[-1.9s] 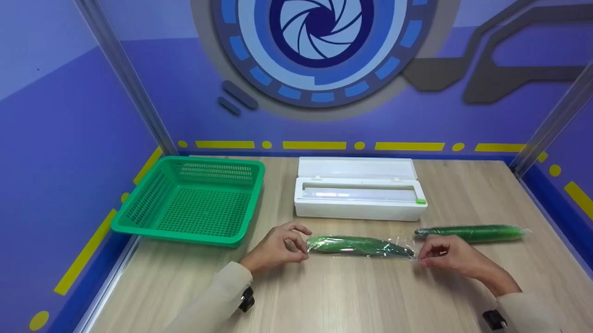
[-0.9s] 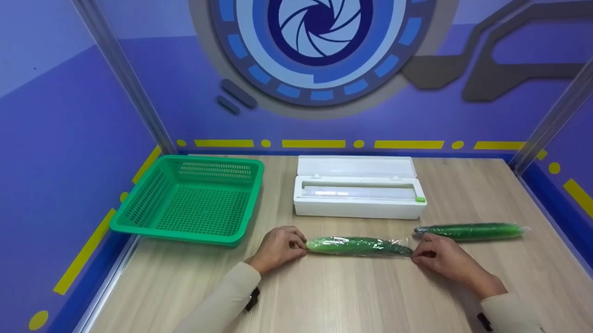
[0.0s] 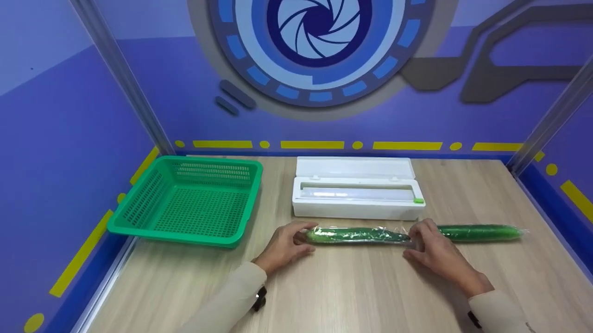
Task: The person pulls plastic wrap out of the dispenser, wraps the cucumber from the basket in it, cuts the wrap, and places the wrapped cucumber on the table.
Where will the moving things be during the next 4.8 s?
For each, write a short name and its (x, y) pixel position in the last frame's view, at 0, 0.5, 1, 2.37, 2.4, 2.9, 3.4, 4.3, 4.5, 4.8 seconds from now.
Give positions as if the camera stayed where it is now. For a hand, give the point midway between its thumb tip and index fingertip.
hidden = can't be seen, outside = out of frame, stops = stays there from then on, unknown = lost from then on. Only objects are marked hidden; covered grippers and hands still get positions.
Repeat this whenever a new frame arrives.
plastic-wrapped green cucumber: (358, 236) (356, 241) stops
right hand: (410, 247) (398, 237) (399, 246) (401, 246) (401, 246) (399, 258) (399, 253) (398, 254) stops

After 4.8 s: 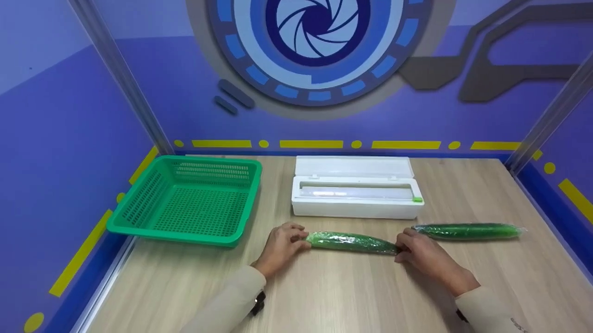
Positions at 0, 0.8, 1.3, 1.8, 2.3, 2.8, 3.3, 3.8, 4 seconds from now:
plastic-wrapped green cucumber: (352, 242) (353, 241) (353, 242) (357, 245) (374, 248) (390, 249) (407, 251) (420, 252) (429, 253)
left hand: (314, 243) (315, 243) (314, 243) (319, 247) (335, 251) (350, 254) (366, 255) (378, 255) (385, 256)
right hand: (398, 257) (400, 251) (398, 252) (404, 253) (422, 256) (437, 257) (455, 259) (468, 260) (476, 260)

